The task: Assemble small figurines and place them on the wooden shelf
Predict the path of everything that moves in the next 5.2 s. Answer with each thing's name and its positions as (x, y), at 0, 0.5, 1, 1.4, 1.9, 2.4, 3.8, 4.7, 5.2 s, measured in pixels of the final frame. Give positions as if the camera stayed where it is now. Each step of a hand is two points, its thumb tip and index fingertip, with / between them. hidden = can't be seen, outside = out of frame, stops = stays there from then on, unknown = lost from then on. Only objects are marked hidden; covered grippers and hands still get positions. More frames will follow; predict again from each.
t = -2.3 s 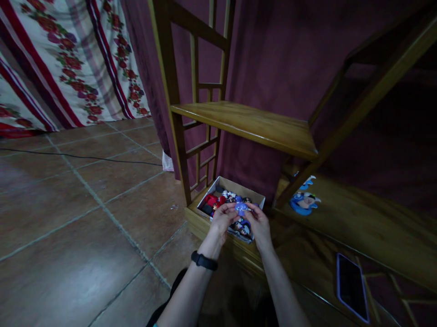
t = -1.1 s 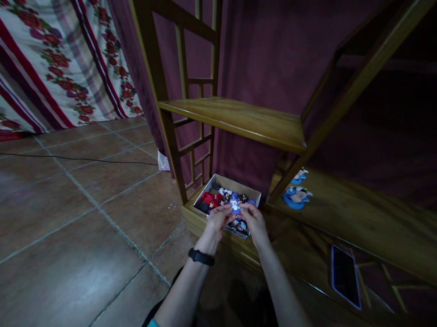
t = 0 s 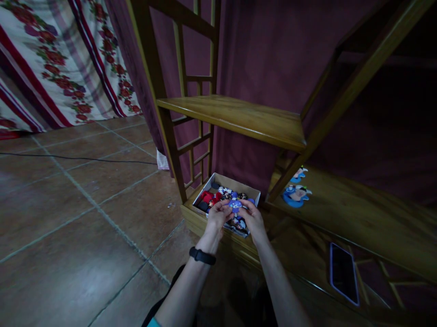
right hand: (240, 208)/(239, 201) (239, 211)/(238, 202) (241, 206)/(240, 202) (242, 206)/(240, 202) (247, 202)/(241, 202) (241, 208)/(240, 203) stops

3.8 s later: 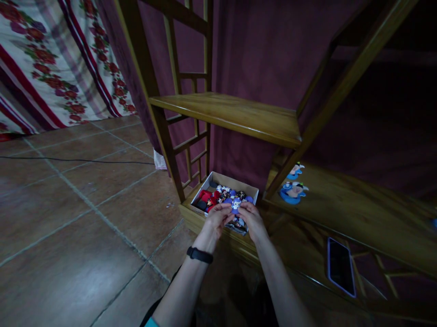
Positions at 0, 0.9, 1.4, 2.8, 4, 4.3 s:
right hand: (239, 207)/(240, 206) (236, 206)/(235, 204) (237, 206)/(235, 203) (237, 206)/(236, 204) (234, 210)/(235, 200) (234, 211)/(235, 198)

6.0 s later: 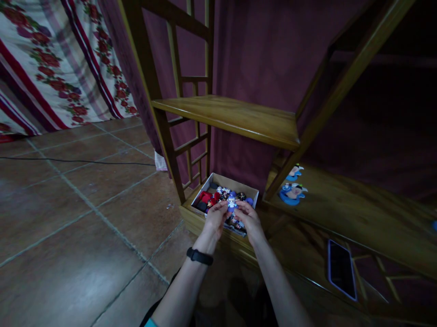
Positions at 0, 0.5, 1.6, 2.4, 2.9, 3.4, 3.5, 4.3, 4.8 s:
small purple and white figurine: (231, 203) (232, 202) (233, 209) (244, 266) (244, 282) (245, 288) (246, 287) (247, 287) (245, 290)
left hand: (229, 205)/(228, 203) (234, 209)/(232, 204) (236, 219)/(230, 209) (250, 288)/(244, 265) (254, 305)/(245, 283) (254, 314)/(243, 287) (254, 310)/(241, 285) (256, 313)/(242, 290) (253, 312)/(239, 289)
right hand: (235, 209)/(236, 203) (236, 209)/(237, 204) (240, 216)/(238, 212) (254, 283)/(249, 266) (249, 288)/(248, 282) (254, 301)/(253, 287) (254, 297)/(253, 286) (253, 291)/(254, 286) (252, 294)/(254, 286)

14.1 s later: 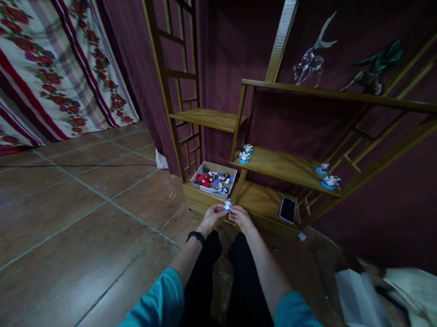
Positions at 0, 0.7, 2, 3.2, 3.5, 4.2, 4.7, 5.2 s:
small purple and white figurine: (227, 206) (228, 206) (229, 208) (238, 213) (254, 203) (273, 161) (263, 158) (262, 158)
left hand: (228, 213)/(226, 208) (228, 213)/(226, 208) (230, 215)/(227, 210) (239, 219)/(239, 211) (232, 211)/(232, 206) (229, 208)/(228, 206) stops
right hand: (230, 209)/(231, 208) (230, 210)/(232, 210) (232, 209)/(232, 204) (236, 216)/(237, 208) (253, 205)/(255, 197) (272, 162)/(273, 155) (262, 160)/(263, 153) (261, 160)/(261, 153)

